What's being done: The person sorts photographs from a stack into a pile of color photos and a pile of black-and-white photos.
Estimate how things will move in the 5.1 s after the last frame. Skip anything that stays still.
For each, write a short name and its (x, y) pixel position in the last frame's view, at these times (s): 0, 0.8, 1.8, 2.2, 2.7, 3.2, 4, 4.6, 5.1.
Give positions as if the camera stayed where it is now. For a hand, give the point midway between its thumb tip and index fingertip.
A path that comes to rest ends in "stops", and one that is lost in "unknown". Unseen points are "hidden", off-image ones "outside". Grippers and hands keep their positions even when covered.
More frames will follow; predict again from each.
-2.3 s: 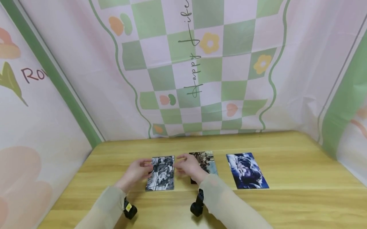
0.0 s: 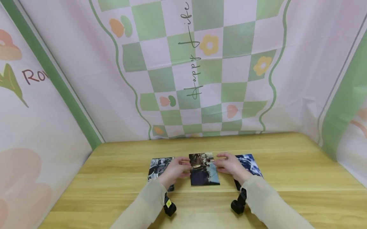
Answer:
color photo of a scene with blue sky: (204, 169) (204, 170) (204, 170) (203, 169) (203, 168) (203, 168) (208, 170) (219, 171) (235, 170)
left hand: (198, 163) (198, 164) (198, 166) (197, 165) (196, 165) (196, 166) (201, 165) (211, 166) (227, 165)
right hand: (223, 159) (222, 163) (222, 163) (222, 162) (222, 160) (222, 161) (227, 162) (238, 162) (254, 162)

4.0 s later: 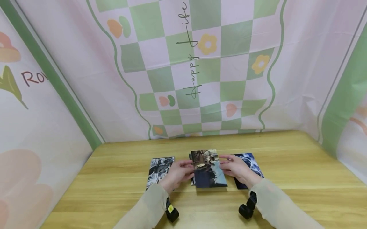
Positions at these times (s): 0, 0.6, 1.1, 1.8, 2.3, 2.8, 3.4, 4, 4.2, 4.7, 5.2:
color photo of a scene with blue sky: (208, 169) (219, 170) (235, 168) (245, 169) stops
left hand: (201, 164) (211, 164) (227, 164) (234, 167) (237, 169) (237, 168) (237, 168) (230, 166) (224, 163) (212, 161) (202, 162)
right hand: (227, 160) (238, 161) (254, 160) (265, 162) (266, 163) (265, 163) (265, 163) (259, 157) (255, 157) (245, 156) (236, 158)

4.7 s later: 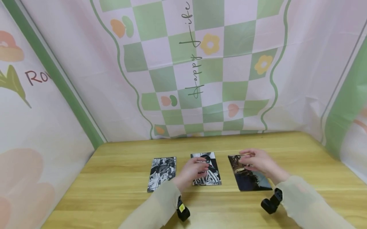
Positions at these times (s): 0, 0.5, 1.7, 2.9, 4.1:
left hand: (213, 161) (204, 162) (197, 165) stops
right hand: (247, 157) (238, 159) (225, 165) stops

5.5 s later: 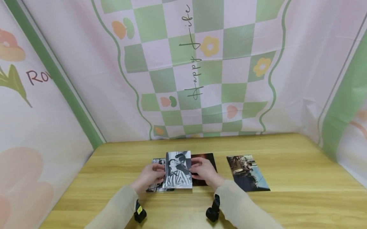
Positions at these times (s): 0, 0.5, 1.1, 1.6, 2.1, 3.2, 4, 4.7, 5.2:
black-and-white photo of a couple with striped shirt: (178, 170) (167, 171) (163, 173) (162, 173) (162, 174) (164, 171) stops
left hand: (173, 170) (161, 173) (158, 174) (158, 175) (158, 175) (165, 168) (186, 163) (199, 166) (199, 166)
right hand: (197, 165) (186, 166) (182, 169) (181, 169) (181, 169) (187, 161) (207, 159) (221, 159) (225, 162)

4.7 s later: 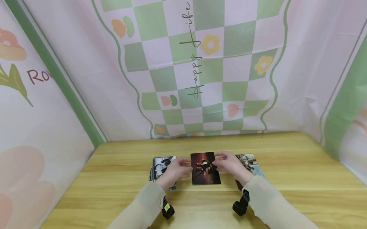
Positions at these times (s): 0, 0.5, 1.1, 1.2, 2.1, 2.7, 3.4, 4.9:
dark red color photo: (205, 168) (205, 168) (205, 168) (205, 167) (207, 167) (215, 168) (235, 168) (249, 171)
left hand: (199, 165) (199, 165) (200, 165) (200, 165) (200, 166) (208, 168) (227, 168) (238, 169)
right hand: (221, 158) (226, 161) (226, 160) (226, 160) (224, 162) (232, 163) (252, 163) (268, 166)

